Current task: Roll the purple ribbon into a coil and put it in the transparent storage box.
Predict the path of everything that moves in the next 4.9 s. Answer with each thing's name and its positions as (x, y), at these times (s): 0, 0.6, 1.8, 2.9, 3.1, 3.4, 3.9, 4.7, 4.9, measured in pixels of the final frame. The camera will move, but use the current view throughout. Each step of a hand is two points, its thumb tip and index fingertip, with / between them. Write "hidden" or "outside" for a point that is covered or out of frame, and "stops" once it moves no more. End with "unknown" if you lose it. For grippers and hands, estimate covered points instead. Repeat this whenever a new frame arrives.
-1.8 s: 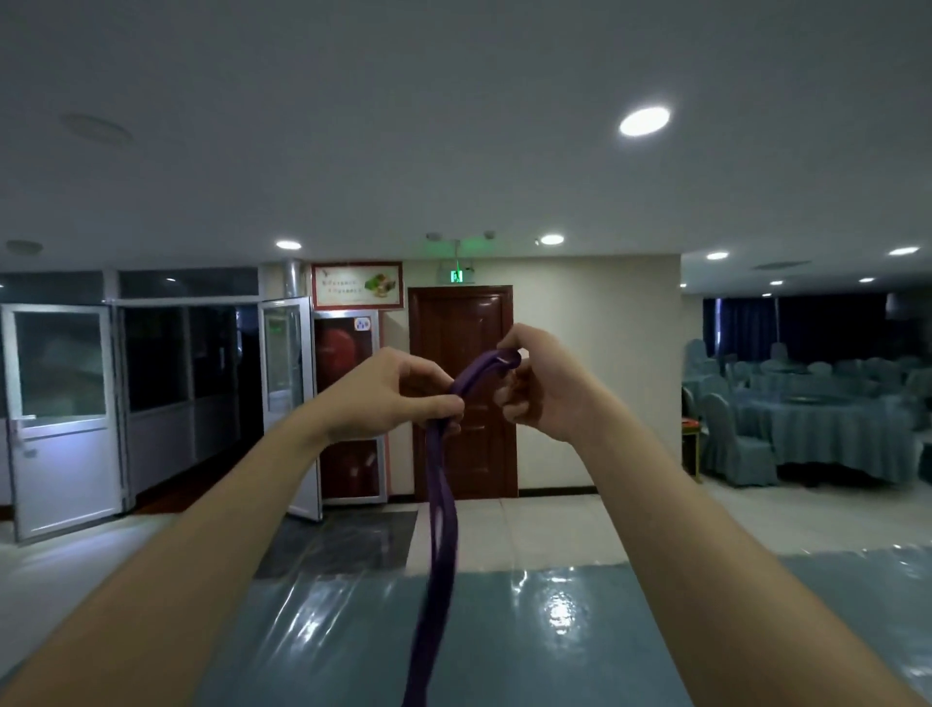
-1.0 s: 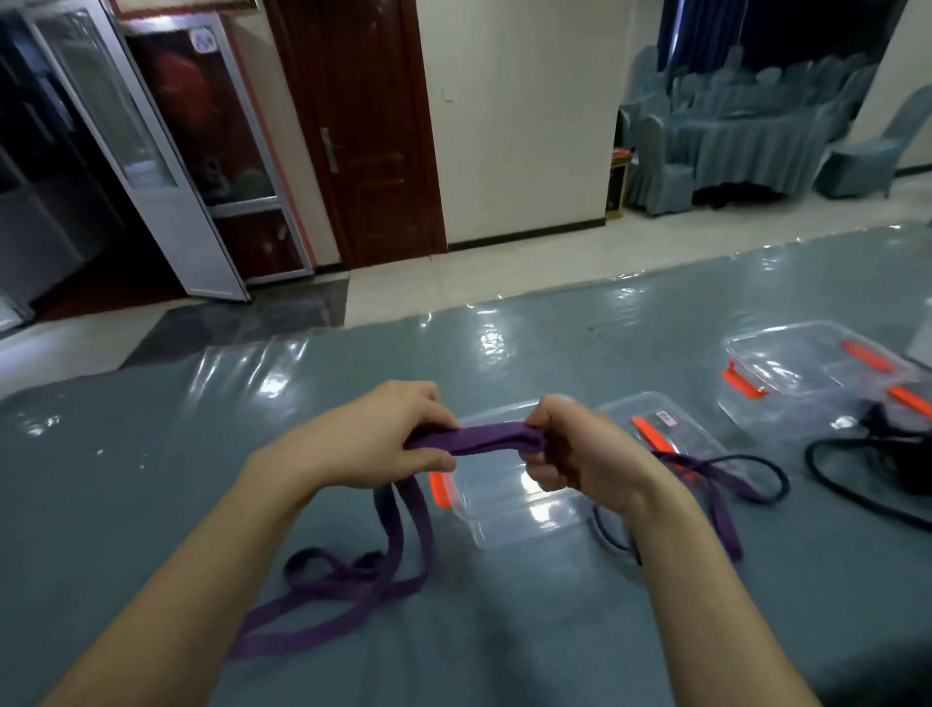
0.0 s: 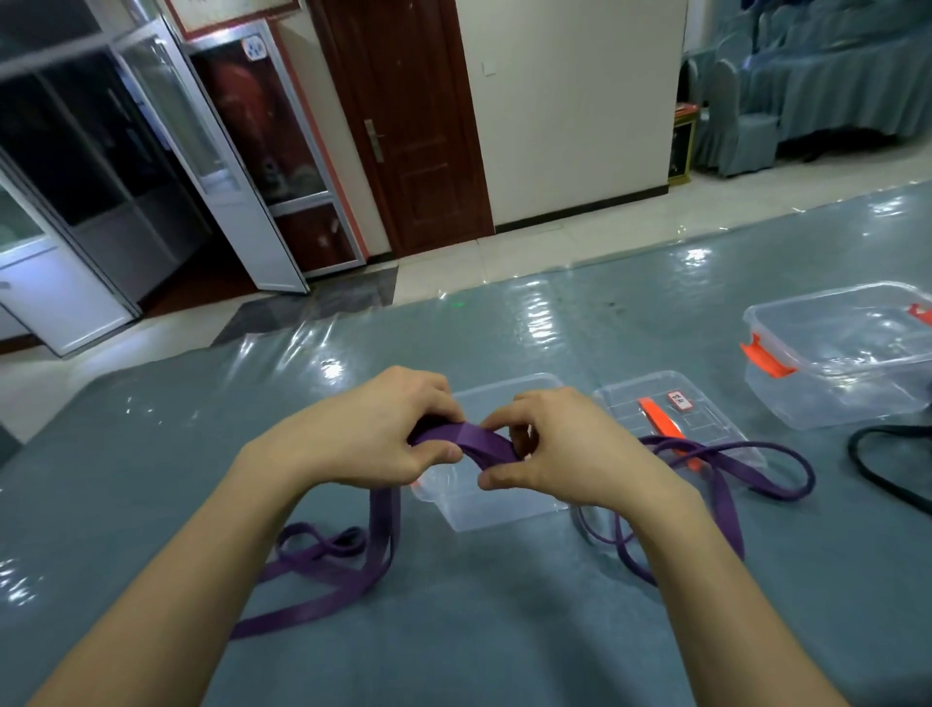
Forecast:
purple ribbon: (383, 510) (462, 359) (481, 347) (466, 369) (421, 380) (298, 332) (96, 76) (145, 125) (175, 141)
left hand: (462, 447)/(458, 444) (462, 366)/(465, 364) (487, 358)/(484, 330) (460, 387)/(446, 363) (417, 412)/(403, 381) (309, 363)/(294, 329) (86, 124)/(89, 78) (128, 145)/(142, 123) (165, 170)/(172, 144)
right hand: (474, 475)/(478, 436) (479, 390)/(498, 362) (484, 384)/(498, 359) (492, 380)/(483, 361) (448, 393)/(440, 376) (295, 357)/(306, 326) (103, 95)/(112, 67) (144, 126)/(163, 111) (182, 143)/(199, 140)

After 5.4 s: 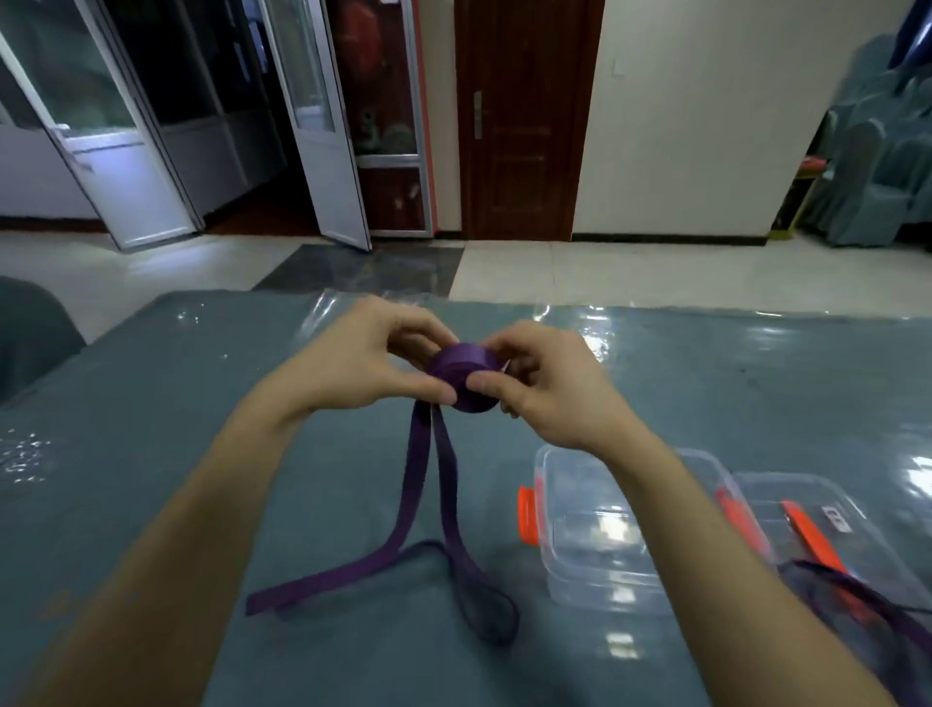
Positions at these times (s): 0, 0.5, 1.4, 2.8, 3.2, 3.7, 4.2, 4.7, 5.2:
purple ribbon: (463, 376) (480, 509) (469, 345) (485, 150) (471, 216) (460, 225) (457, 247) (458, 237) (449, 268)
left hand: (450, 400)/(456, 354) (478, 528)/(487, 501) (461, 382)/(446, 333) (442, 155)/(431, 138) (447, 222)/(446, 180) (454, 217)/(466, 163) (442, 249)/(439, 217) (429, 242)/(436, 212) (424, 293)/(435, 250)
right hand: (474, 376)/(483, 358) (486, 518)/(497, 501) (492, 349)/(482, 326) (512, 154)/(490, 155) (498, 186)/(483, 189) (467, 224)/(466, 201) (464, 274)/(463, 235) (478, 232)/(463, 210) (453, 278)/(455, 261)

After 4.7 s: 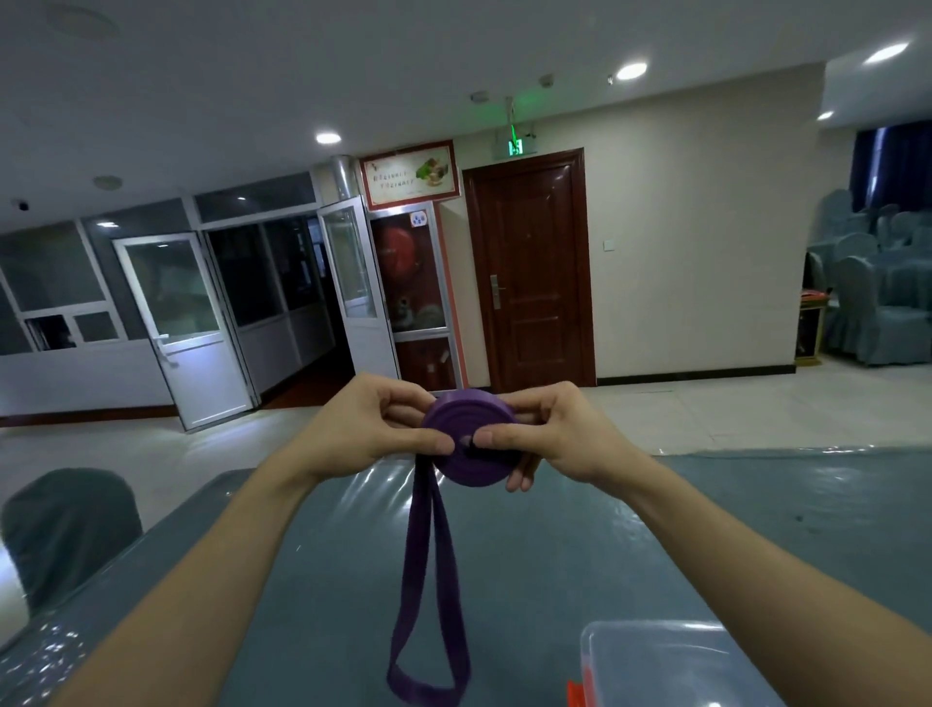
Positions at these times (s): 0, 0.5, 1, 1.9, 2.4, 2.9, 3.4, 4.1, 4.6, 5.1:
purple ribbon: (469, 437) (464, 460) (469, 513) (603, 613) outside (703, 693) (712, 659) (711, 624) (795, 596) (759, 620)
left hand: (447, 444)/(451, 419) (445, 483)/(453, 446) (459, 521)/(469, 487) (601, 641)/(595, 579) outside outside/(675, 658) (698, 671)/(675, 642) (692, 680)/(681, 614) (615, 639)/(594, 604) outside/(541, 669)
right hand: (483, 435)/(472, 414) (467, 471)/(470, 452) (468, 525)/(479, 505) (600, 645)/(607, 610) outside outside/(697, 677) (730, 695)/(696, 646) (691, 674)/(732, 565) (767, 642)/(834, 549) (750, 679)/(771, 560)

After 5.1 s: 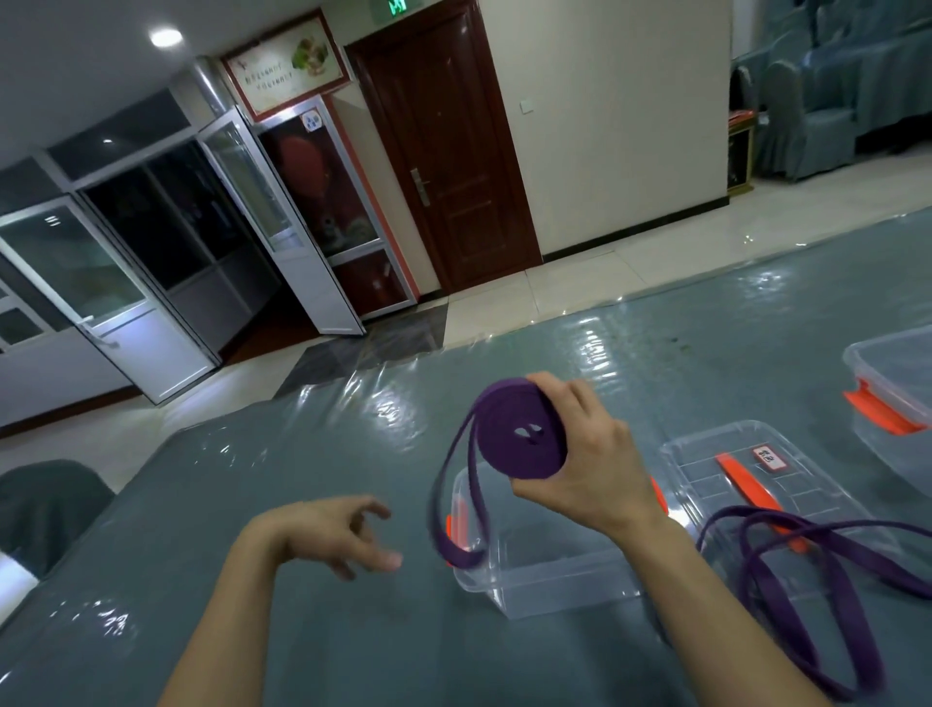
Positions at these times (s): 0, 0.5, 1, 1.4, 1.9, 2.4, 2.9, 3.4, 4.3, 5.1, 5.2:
purple ribbon: (518, 430) (483, 448) (467, 487) (459, 493) (484, 463) (496, 421) (476, 491) (501, 438) (516, 462) (553, 541) (556, 544)
left hand: (407, 561)/(392, 513) (460, 447)/(460, 416) (459, 478)/(464, 455) (452, 486)/(459, 462) (451, 466)/(452, 437) (470, 437)/(469, 411) (483, 484)/(472, 435) (454, 387)/(451, 383) (481, 458)/(471, 441) (538, 552)/(532, 527) (541, 555)/(533, 530)
right hand: (510, 475)/(529, 380) (489, 480)/(488, 391) (481, 493)/(488, 473) (465, 518)/(480, 487) (493, 470)/(498, 452) (508, 437)/(506, 428) (470, 500)/(485, 486) (511, 437)/(509, 446) (508, 501)/(552, 438) (544, 563)/(577, 529) (545, 567)/(578, 534)

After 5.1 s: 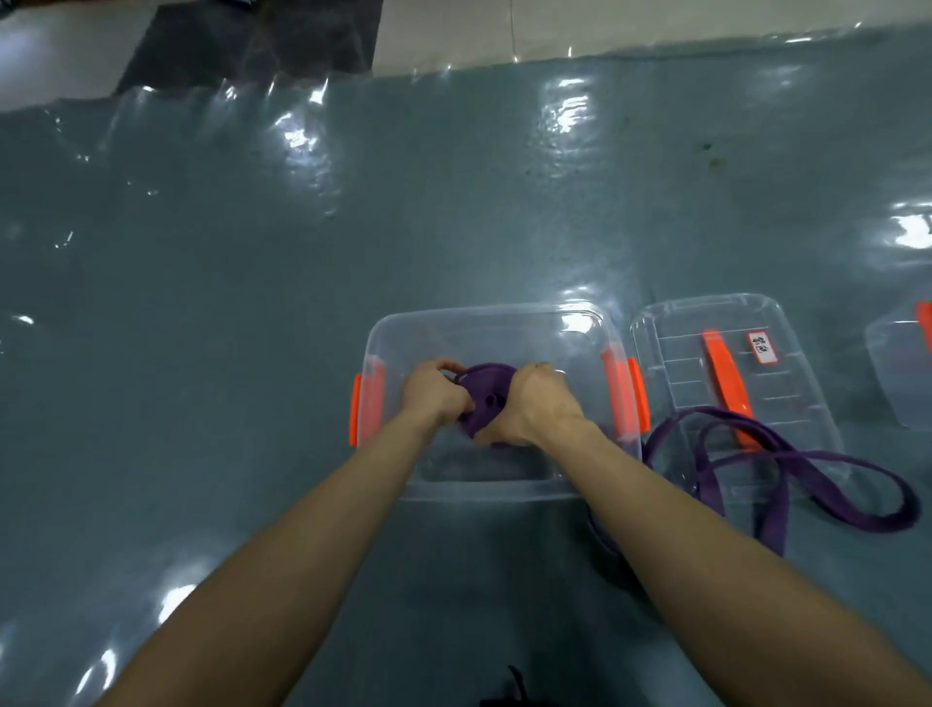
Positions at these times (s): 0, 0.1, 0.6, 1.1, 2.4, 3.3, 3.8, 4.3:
purple ribbon: (750, 474) (750, 474) (750, 474) (708, 490) (494, 597) (368, 558) (390, 550) (344, 543)
left hand: (468, 411)/(465, 378) (470, 412)/(466, 380) (468, 398)/(454, 380) (555, 435)/(529, 429) (300, 674)/(332, 683) (257, 583)/(184, 515) (342, 597)/(342, 591) (248, 536)/(262, 526)
right hand: (475, 435)/(520, 393) (475, 436)/(518, 397) (537, 376)/(545, 353) (656, 540)/(800, 565) (726, 681)/(708, 683) (440, 647)/(481, 583) (475, 631)/(470, 619) (428, 566)/(375, 560)

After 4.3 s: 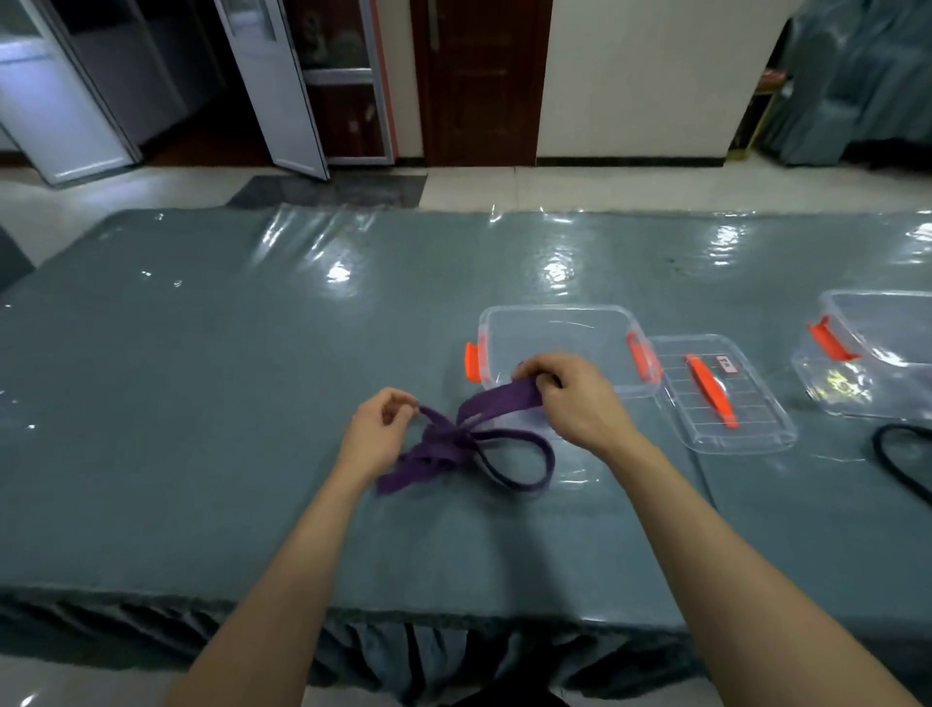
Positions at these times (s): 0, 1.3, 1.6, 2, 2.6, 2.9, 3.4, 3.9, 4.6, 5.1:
purple ribbon: (459, 440) (470, 468) (437, 373) (443, 167) outside outside (368, 60) (401, 124) (302, 338) (413, 463)
left hand: (407, 413)/(415, 410) (384, 403)/(391, 393) (407, 243)/(386, 221) outside outside outside outside (434, 125)/(433, 107) (311, 333)/(303, 302) (477, 363)/(470, 348)
right hand: (550, 386)/(518, 386) (431, 404)/(422, 398) (423, 189)/(413, 175) outside outside outside outside outside (517, 125)/(522, 138) (497, 320)/(496, 334)

